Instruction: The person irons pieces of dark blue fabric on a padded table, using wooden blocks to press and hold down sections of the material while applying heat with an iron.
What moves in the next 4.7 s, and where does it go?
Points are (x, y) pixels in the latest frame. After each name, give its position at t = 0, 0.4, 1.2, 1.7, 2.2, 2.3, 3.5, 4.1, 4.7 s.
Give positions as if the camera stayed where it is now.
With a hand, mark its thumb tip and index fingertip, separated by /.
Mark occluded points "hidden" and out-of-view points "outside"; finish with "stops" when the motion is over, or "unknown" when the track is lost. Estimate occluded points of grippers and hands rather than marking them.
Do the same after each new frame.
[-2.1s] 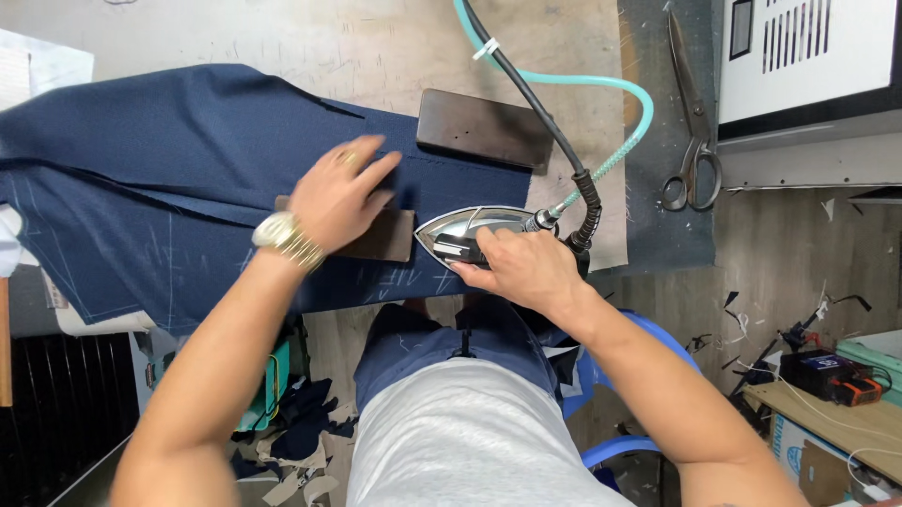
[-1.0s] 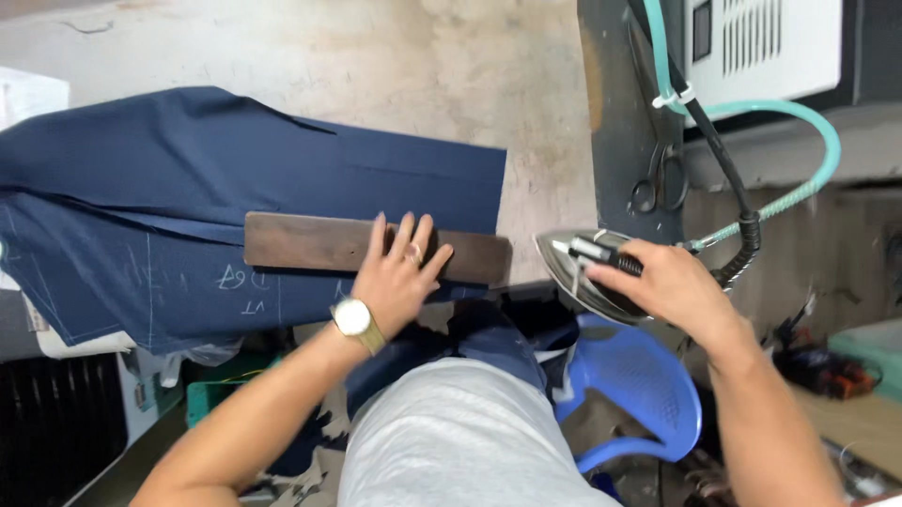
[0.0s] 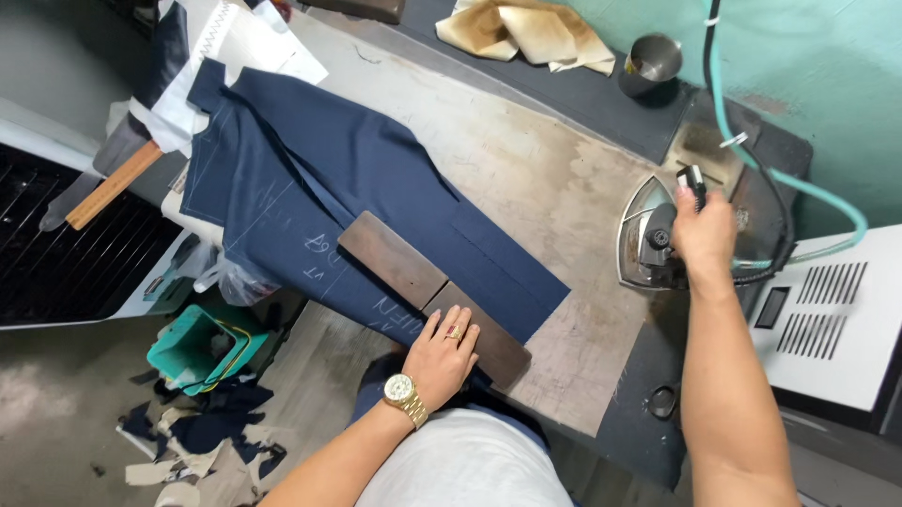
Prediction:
dark brown wooden block: (393, 261) (393, 261) (396, 261) (461, 312) (491, 269) (508, 229) (518, 111) (555, 130) (395, 144)
dark brown wooden block: (479, 335) (479, 333) (478, 332) (542, 390) (568, 391) (585, 391) (593, 381) stops
dark blue fabric with chalk marks: (338, 208) (338, 208) (338, 208) (338, 208) (338, 208) (338, 208) (400, 120) stops
left hand: (477, 353)/(476, 326) (464, 355)/(467, 336) (375, 282)/(410, 256) (433, 329)/(464, 313) (456, 286)/(487, 266) (473, 245)/(497, 224) (399, 158)/(406, 138) (566, 152)/(580, 123) (402, 174)/(392, 127)
right hand: (687, 188)/(694, 202) (652, 274)/(668, 247) (437, 331)/(452, 311) (494, 386)/(511, 361) (521, 379)/(543, 359) (543, 373)/(567, 358) (447, 245)/(463, 235) (434, 271)/(452, 264) (423, 291)/(430, 281)

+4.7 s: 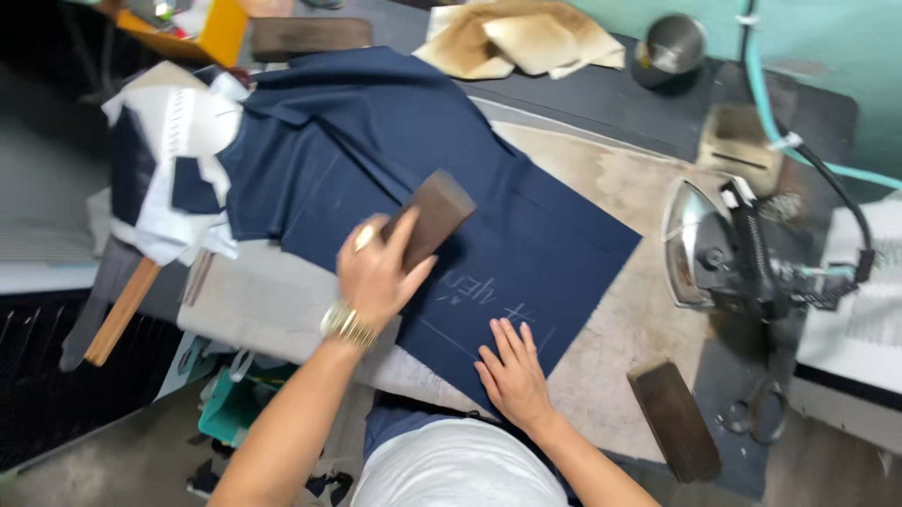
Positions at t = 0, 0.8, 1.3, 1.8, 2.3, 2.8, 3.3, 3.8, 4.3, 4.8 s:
dark brown wooden block: (420, 232) (254, 318) (254, 318) (254, 318) (254, 318) (302, 316) (374, 303) (362, 308) stops
dark blue fabric with chalk marks: (416, 197) (422, 198) (430, 199) (438, 198) (449, 192) stops
left hand: (432, 256)/(410, 210) (395, 349)/(402, 333) (404, 326)/(406, 294) (401, 327)/(403, 294) (386, 325)/(385, 293) (329, 322)/(300, 297) (390, 322)/(380, 294) (480, 357)/(447, 332) (493, 358)/(455, 330) (496, 362)/(458, 333)
right hand: (476, 363)/(480, 351) (483, 358)/(487, 355) (441, 346)/(440, 337) (400, 343)/(401, 328) (401, 344)/(398, 329) (400, 344)/(399, 331) (414, 357)/(416, 343) (525, 415)/(523, 397) (546, 427)/(540, 410) (544, 431)/(536, 410)

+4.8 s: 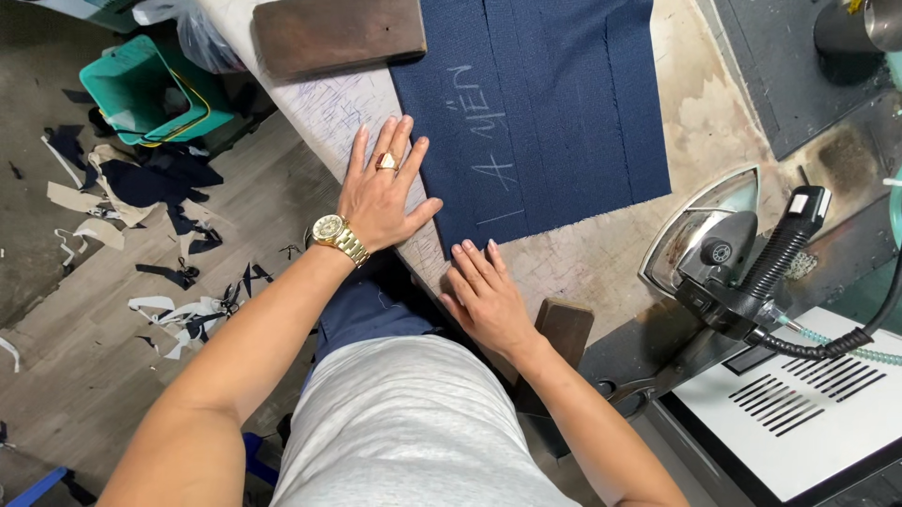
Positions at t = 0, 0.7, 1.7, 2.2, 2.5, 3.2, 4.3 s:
left hand: (440, 200)/(426, 139) (443, 210)/(432, 151) (444, 220)/(434, 170) (446, 221)/(435, 171) (447, 222)/(436, 173) (450, 226)/(438, 175) (451, 259)/(458, 240)
right hand: (437, 292)/(445, 268) (436, 294)/(443, 270) (435, 290)/(442, 268) (433, 287)/(442, 265) (435, 288)/(444, 265) (435, 289)/(443, 269) (523, 337)/(553, 320)

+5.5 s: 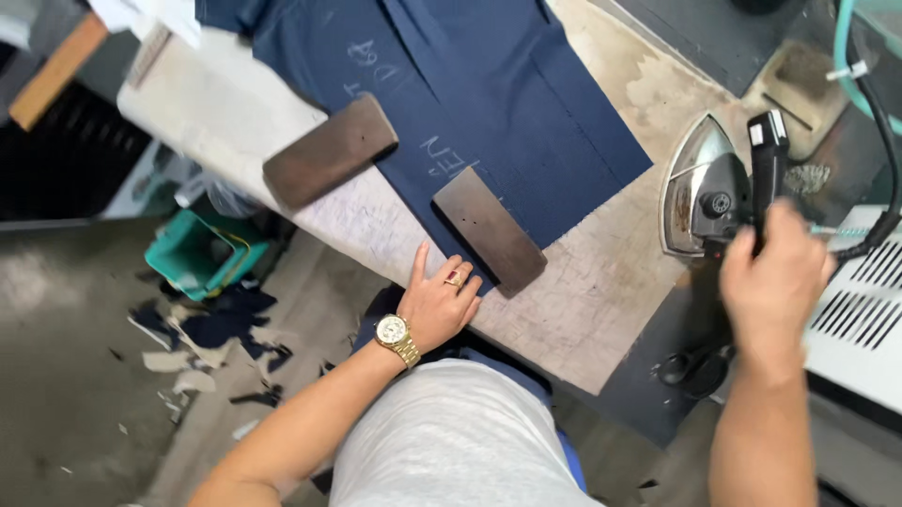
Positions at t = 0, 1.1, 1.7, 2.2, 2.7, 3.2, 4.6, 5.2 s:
steam iron with black handle: (726, 194) (485, 329) (453, 279) (409, 225) (408, 232) (409, 230) (401, 223) (397, 214)
dark blue fabric with chalk marks: (430, 56) (430, 56) (430, 56) (405, 21) (406, 31) stops
left hand: (480, 295)/(477, 279) (389, 178)/(403, 176) (353, 114)/(363, 107) outside outside outside (299, 135)/(308, 115) (326, 185)/(337, 147)
right hand: (742, 229)/(768, 206) (464, 328)/(494, 322) (415, 278)/(451, 275) (372, 223)/(414, 220) (373, 231)/(414, 231) (375, 230)/(415, 230) (360, 209)/(399, 221) (353, 203)/(394, 213)

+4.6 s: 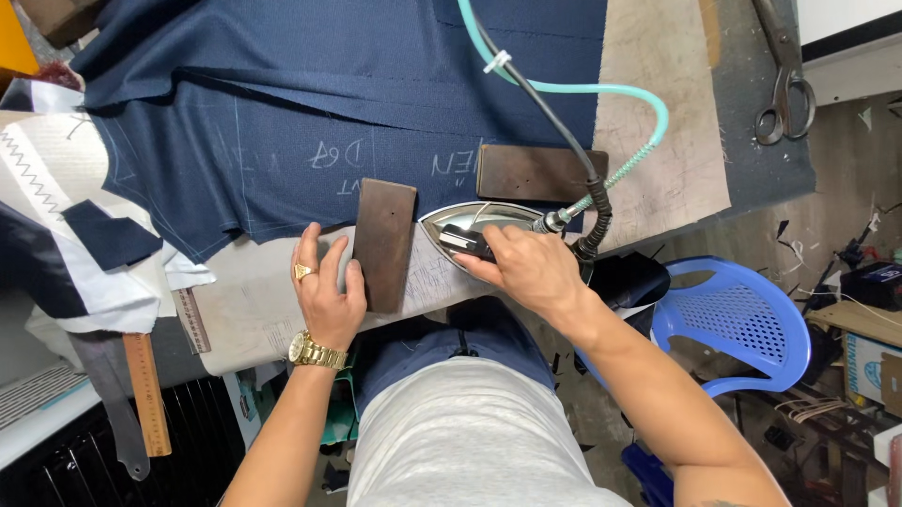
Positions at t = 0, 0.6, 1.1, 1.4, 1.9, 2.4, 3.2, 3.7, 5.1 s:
steam iron with black handle: (490, 239) (483, 237) (484, 237) (516, 239) (551, 239) (610, 247) (714, 199) (702, 30) (709, 31)
dark brown wooden block: (383, 245) (380, 239) (380, 240) (400, 241) (438, 243) (457, 255) (457, 255) (442, 240) (481, 270)
dark brown wooden block: (543, 173) (543, 173) (543, 173) (543, 173) (543, 173) (554, 177) (547, 217) (544, 221) (690, 176)
left hand: (353, 260)/(346, 239) (403, 272)/(385, 238) (408, 268)/(382, 237) (416, 269)/(401, 237) (461, 230)/(461, 204) (524, 208)/(555, 167) (538, 253)/(539, 230) (464, 256)/(459, 233) (482, 299)/(496, 262)
right hand: (460, 261)/(491, 240) (453, 263)/(483, 238) (453, 263)/(483, 239) (492, 260)/(520, 234) (529, 268)/(558, 248) (592, 273)/(613, 257) (724, 175)/(724, 176) (711, 34)/(733, 25) (650, 200)/(670, 178)

